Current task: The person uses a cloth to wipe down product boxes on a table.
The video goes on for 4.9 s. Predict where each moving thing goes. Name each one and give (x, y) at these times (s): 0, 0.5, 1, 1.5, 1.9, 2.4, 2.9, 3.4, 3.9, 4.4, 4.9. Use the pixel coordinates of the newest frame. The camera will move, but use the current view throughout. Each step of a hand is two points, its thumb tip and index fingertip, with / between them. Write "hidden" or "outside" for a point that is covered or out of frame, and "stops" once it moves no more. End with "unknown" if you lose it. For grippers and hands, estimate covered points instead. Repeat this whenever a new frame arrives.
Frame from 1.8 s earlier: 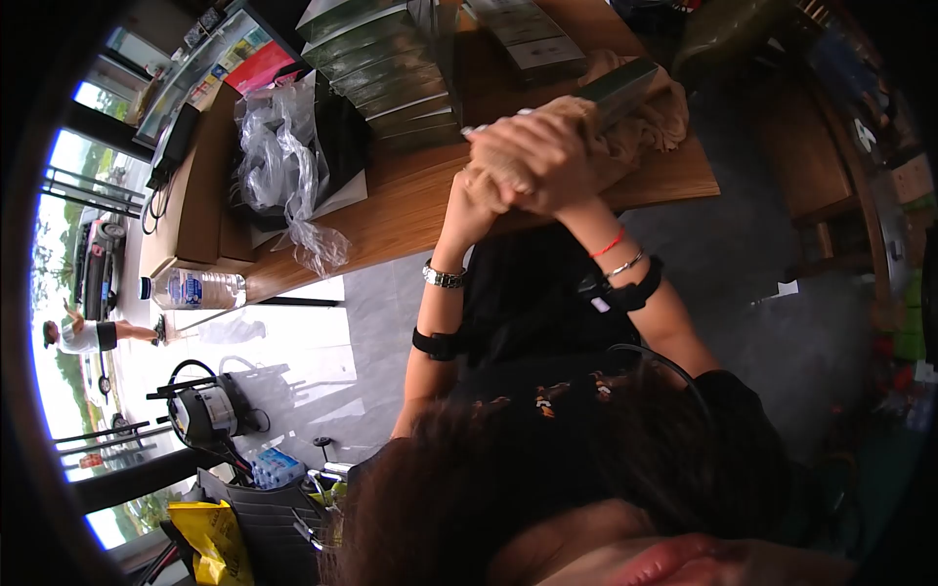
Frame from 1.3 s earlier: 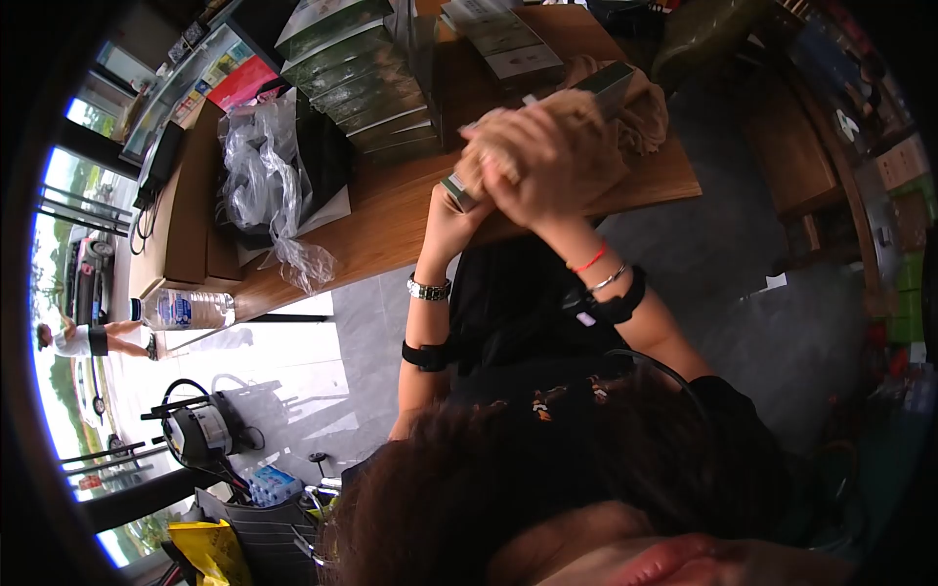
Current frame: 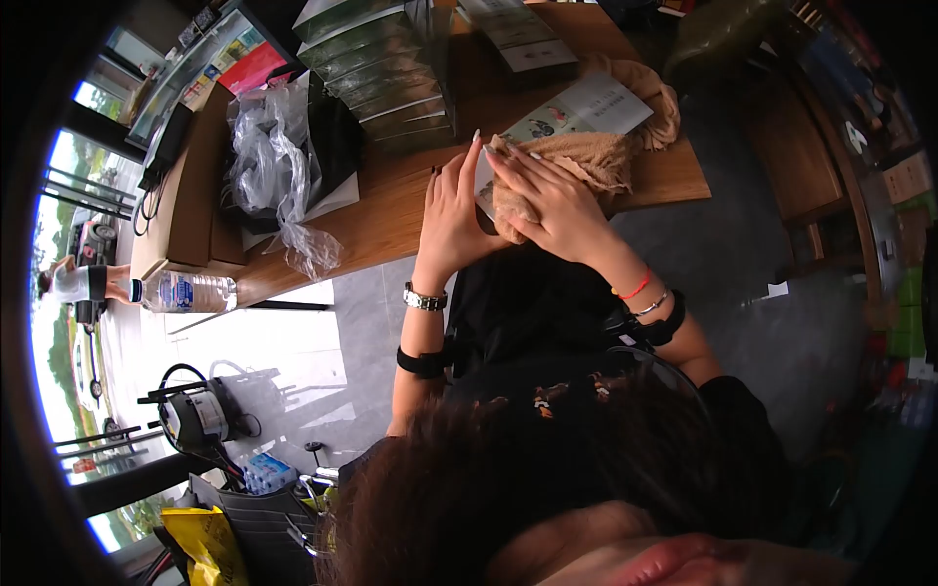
tan cloth: (586, 158) (592, 154) (636, 116) (632, 111) (578, 164) (626, 109) (626, 111) (577, 161) (576, 158) (576, 163) (633, 115)
long green and white product box: (563, 132) (556, 126) (546, 144) (543, 141) (546, 132) (539, 145) (530, 147) (545, 131) (545, 130) (546, 134) (535, 141)
left hand: (514, 222)/(475, 134) (506, 218)/(453, 128) (514, 220)/(445, 123) (513, 221)/(449, 123) (506, 225)/(442, 131) (517, 220)/(438, 124) (512, 219)/(425, 122) (501, 215)/(428, 126) (503, 219)/(417, 127) (498, 215)/(427, 126) (511, 214)/(436, 121)
right hand: (514, 197)/(506, 142) (476, 224)/(454, 175) (560, 126)/(590, 81) (589, 94)/(603, 69) (460, 196)/(456, 144) (574, 97)/(590, 73) (570, 107)/(568, 85) (465, 200)/(453, 167) (460, 193)/(452, 160) (461, 206)/(454, 178) (604, 93)/(609, 91)

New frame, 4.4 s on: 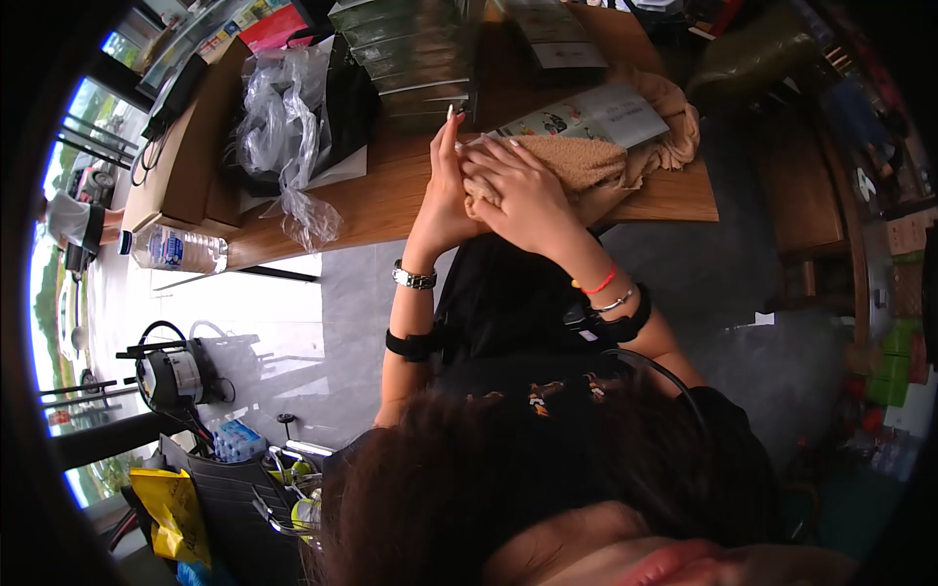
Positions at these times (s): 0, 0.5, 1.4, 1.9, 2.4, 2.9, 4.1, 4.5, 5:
tan cloth: (594, 167) (653, 127) (654, 129) (643, 130) (651, 123) (625, 134) (641, 143) (647, 118) (617, 134)
long green and white product box: (569, 133) (557, 138) (560, 139) (564, 137) (570, 143) (585, 146) (572, 133) (568, 135) (574, 130)
left hand: (507, 208)/(449, 107) (520, 208)/(460, 103) (515, 196)/(472, 107) (521, 204)/(485, 111) (495, 186)/(552, 178) (494, 188)/(531, 174) (495, 190)/(523, 181) stops
right hand: (471, 193)/(467, 164) (629, 101)/(633, 100) (600, 115)/(618, 91) (586, 130)/(600, 102) (627, 78)/(620, 65) (566, 138)/(559, 97) (677, 79)/(664, 78) (638, 53)/(627, 76) (528, 98)/(547, 96)

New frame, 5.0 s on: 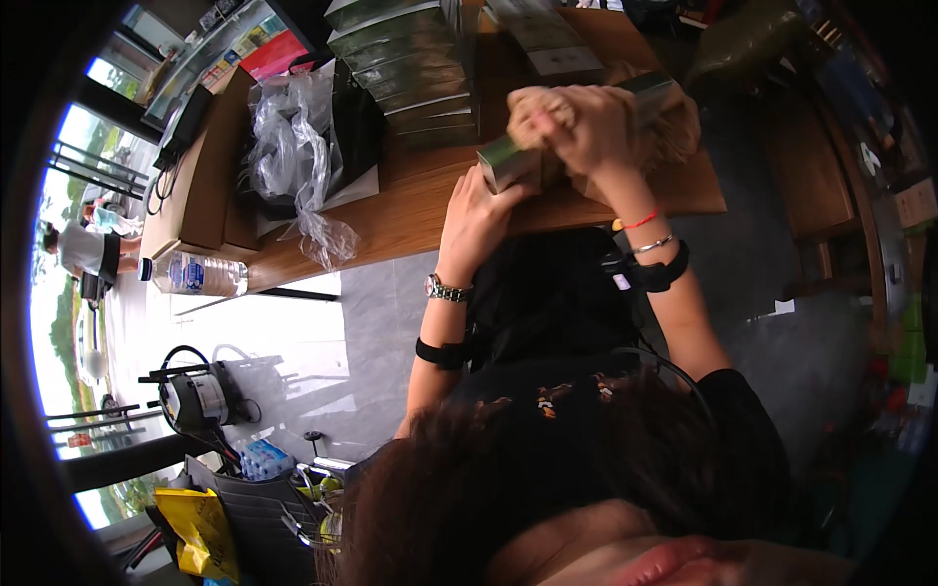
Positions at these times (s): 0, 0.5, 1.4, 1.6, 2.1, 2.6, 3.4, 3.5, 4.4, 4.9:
tan cloth: (616, 135) (642, 130) (640, 149) (639, 145) (632, 129) (640, 126) (635, 148) (640, 142) (650, 119) (653, 118)
long green and white product box: (575, 135) (578, 135) (570, 128) (581, 123) (577, 126) (558, 144) (556, 130) (566, 115) (525, 178) (530, 177)
left hand: (506, 198)/(527, 186) (534, 213)/(540, 196) (508, 182)/(468, 179) (518, 189)/(469, 177) (519, 201)/(471, 185) (515, 192)/(466, 190) (487, 197)/(444, 178) (505, 191)/(464, 174) (555, 198)/(548, 130) (548, 179)/(507, 153)
right hand: (526, 108)/(545, 103) (686, 50)/(667, 43) (679, 36)/(659, 34) (680, 42)/(639, 38) (660, 60)/(636, 56) (691, 52)/(669, 37) (700, 60)/(675, 45) (689, 68)/(661, 43) (571, 145)/(571, 139) (662, 123)/(646, 104)

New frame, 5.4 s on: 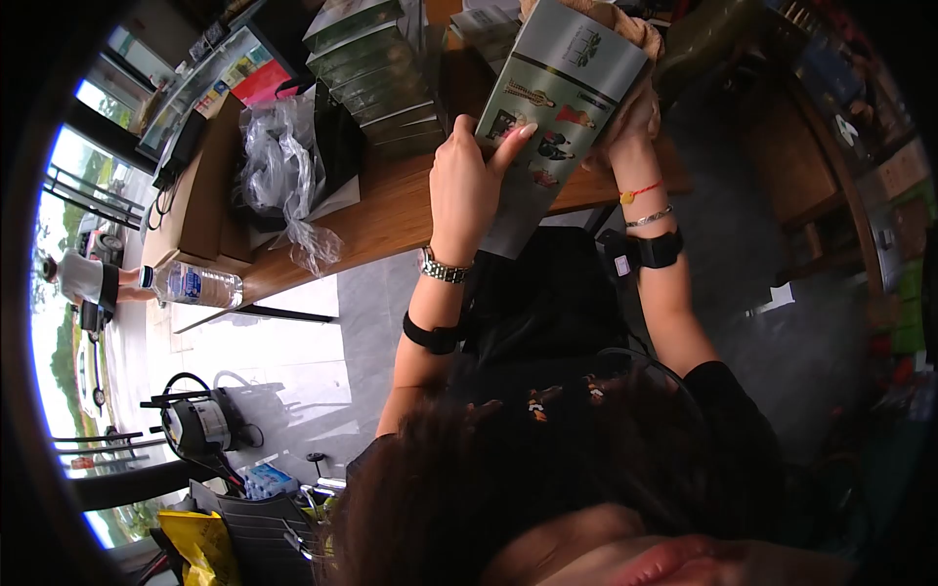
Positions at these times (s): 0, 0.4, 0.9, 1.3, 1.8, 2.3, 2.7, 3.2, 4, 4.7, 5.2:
tan cloth: (633, 88) (587, 112) (561, 104) (544, 93) (587, 107) (592, 107) (592, 107) (592, 107) (592, 107) (595, 110) (573, 127)
long green and white product box: (545, 129) (490, 117) (492, 88) (482, 125) (285, 28) outside outside outside hidden hidden hidden
long green and white product box: (487, 32) (487, 32) (487, 32) (487, 32) (487, 32) (487, 32) (487, 32) (487, 32) (497, 36) (481, 122) (518, 114)
left hand: (529, 126)/(477, 140) (477, 102)/(457, 129) (478, 101)/(457, 112) (467, 154)/(411, 77) (245, 63)/(223, 80) outside (414, 13)/outside outside (502, 162)/(485, 120) (454, 175)/(445, 148) (466, 162)/(454, 144)
right hand: (641, 54)/(599, 42) (585, 75)/(554, 65) (517, 131)/(518, 105) (554, 132)/(542, 80) (615, 117)/(631, 105) (618, 117)/(628, 105) (617, 118)/(627, 107) (615, 120)/(629, 106) (491, 57)/(526, 25) (630, 99)/(648, 95) (411, 181)/(413, 147)

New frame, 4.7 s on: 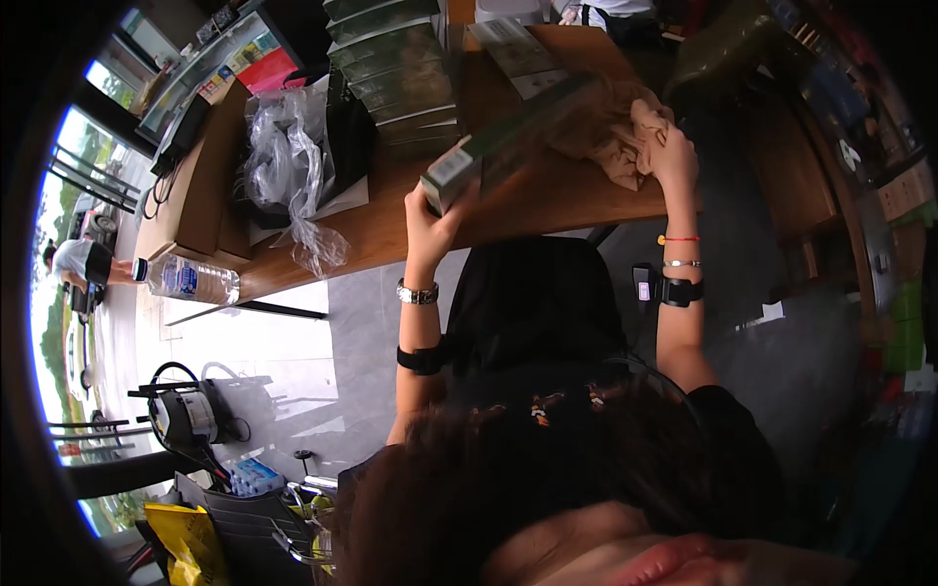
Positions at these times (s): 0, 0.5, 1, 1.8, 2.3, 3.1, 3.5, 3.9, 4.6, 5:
tan cloth: (616, 132) (606, 155) (619, 142) (620, 154) (605, 167) (601, 171) (628, 154) (595, 167) (620, 158) (640, 152)
long green and white product box: (513, 139) (546, 133) (534, 142) (527, 155) (550, 153) (544, 152) (518, 157) (552, 158) (551, 183) (549, 186)
left hand: (476, 190)/(469, 161) (486, 175)/(475, 156) (504, 176)/(497, 156) (480, 196)/(476, 175) (484, 200)/(475, 179) (479, 193)/(472, 179) (479, 190)/(472, 177) (484, 197)/(478, 188) (478, 202)/(488, 140) (469, 203)/(489, 156)
right hand: (652, 125)/(668, 122) (434, 193)/(438, 157) (572, 60)/(570, 79) (574, 89)/(593, 110) (472, 128)/(503, 142) (474, 126)/(501, 129) (517, 104)/(539, 122) (458, 156)/(480, 138) (500, 174)/(516, 138) (594, 154)/(603, 132)

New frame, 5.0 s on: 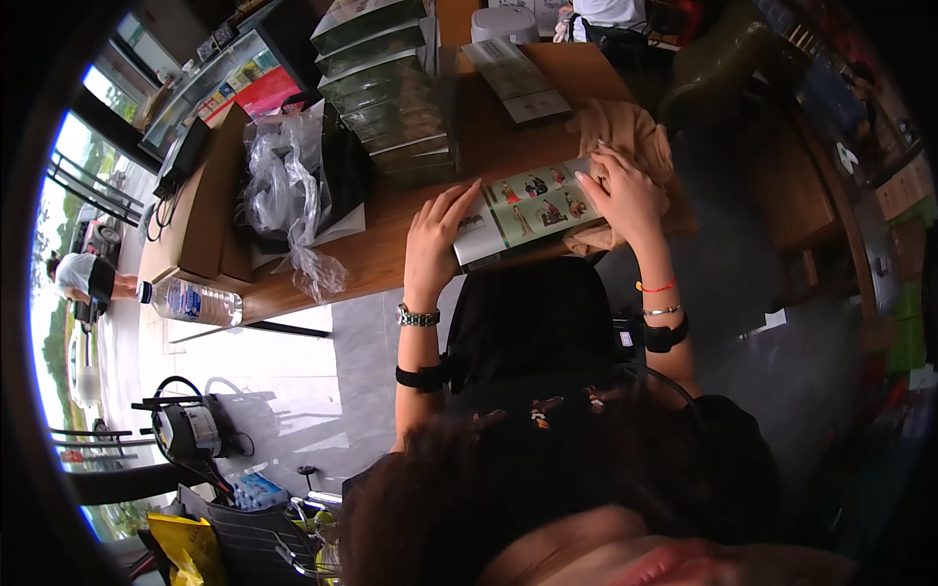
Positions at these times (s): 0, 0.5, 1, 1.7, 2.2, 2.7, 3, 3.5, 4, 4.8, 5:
tan cloth: (627, 164) (621, 163) (607, 187) (651, 161) (575, 180) (583, 176) (582, 175) (582, 176) (624, 153) (629, 151) (596, 168)
long green and white product box: (536, 205) (530, 200) (537, 194) (522, 185) (528, 184) (524, 182) (524, 183) (532, 180) (524, 186) (532, 179) (531, 178)
left hand: (458, 225)/(475, 178) (450, 225)/(470, 176) (457, 226)/(471, 173) (461, 234)/(469, 189) (507, 256)/(469, 204) (509, 258)/(439, 182) (506, 259)/(458, 185) (503, 252)/(456, 186) (502, 257)/(497, 206) (515, 257)/(493, 202) (504, 258)/(490, 207)
right hand: (581, 169)/(590, 146) (570, 177)/(595, 136) (484, 213)/(485, 186) (732, 97)/(698, 83) (476, 214)/(465, 170) (489, 202)/(483, 160) (488, 207)/(484, 157) (492, 227)/(485, 179) (557, 124)/(573, 113) (587, 131)/(601, 120) (523, 199)/(520, 154)

